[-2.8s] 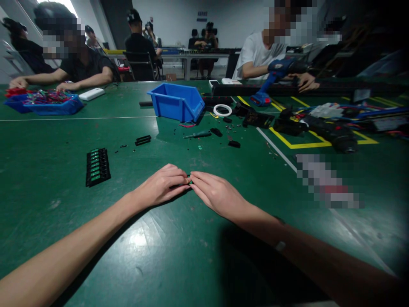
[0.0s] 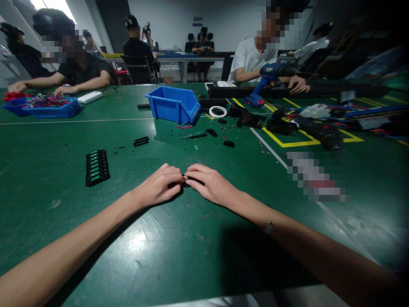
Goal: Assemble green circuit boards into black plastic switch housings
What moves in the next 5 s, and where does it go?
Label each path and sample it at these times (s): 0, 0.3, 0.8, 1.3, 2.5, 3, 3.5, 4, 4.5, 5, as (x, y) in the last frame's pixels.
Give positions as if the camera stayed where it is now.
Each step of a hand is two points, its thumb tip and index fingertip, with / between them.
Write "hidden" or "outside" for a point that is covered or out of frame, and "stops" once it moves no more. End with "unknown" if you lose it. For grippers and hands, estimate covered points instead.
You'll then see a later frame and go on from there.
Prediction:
left hand: (182, 185)/(184, 187) (182, 186)/(186, 186) (182, 185)/(187, 184) (182, 185)/(186, 184) (181, 187)/(187, 185) (186, 185)/(186, 183) (190, 182)/(184, 185) (186, 181)/(183, 184) (189, 179)/(186, 178) (189, 180)/(190, 174)
right hand: (189, 182)/(184, 182) (189, 182)/(185, 181) (188, 186)/(181, 175) (187, 188)/(182, 176) (186, 189)/(184, 183) (187, 187)/(184, 182) (188, 187)/(185, 184) (188, 188)/(186, 186) (190, 187)/(185, 175) (193, 173)/(189, 176)

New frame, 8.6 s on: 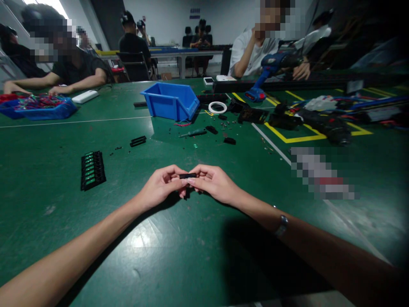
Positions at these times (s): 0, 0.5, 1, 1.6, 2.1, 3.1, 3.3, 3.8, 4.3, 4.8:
left hand: (188, 181)/(187, 180) (188, 180)/(188, 178) (187, 177)/(187, 177) (186, 176)/(189, 175) (186, 178)/(190, 178) (186, 174)/(189, 181) (186, 173)/(188, 180) stops
right hand: (188, 182)/(189, 181) (187, 179)/(187, 180) (187, 177)/(186, 178) (187, 178)/(187, 178) (187, 179)/(186, 181) (189, 173)/(187, 182) (188, 172)/(185, 180) (189, 171)/(188, 181) stops

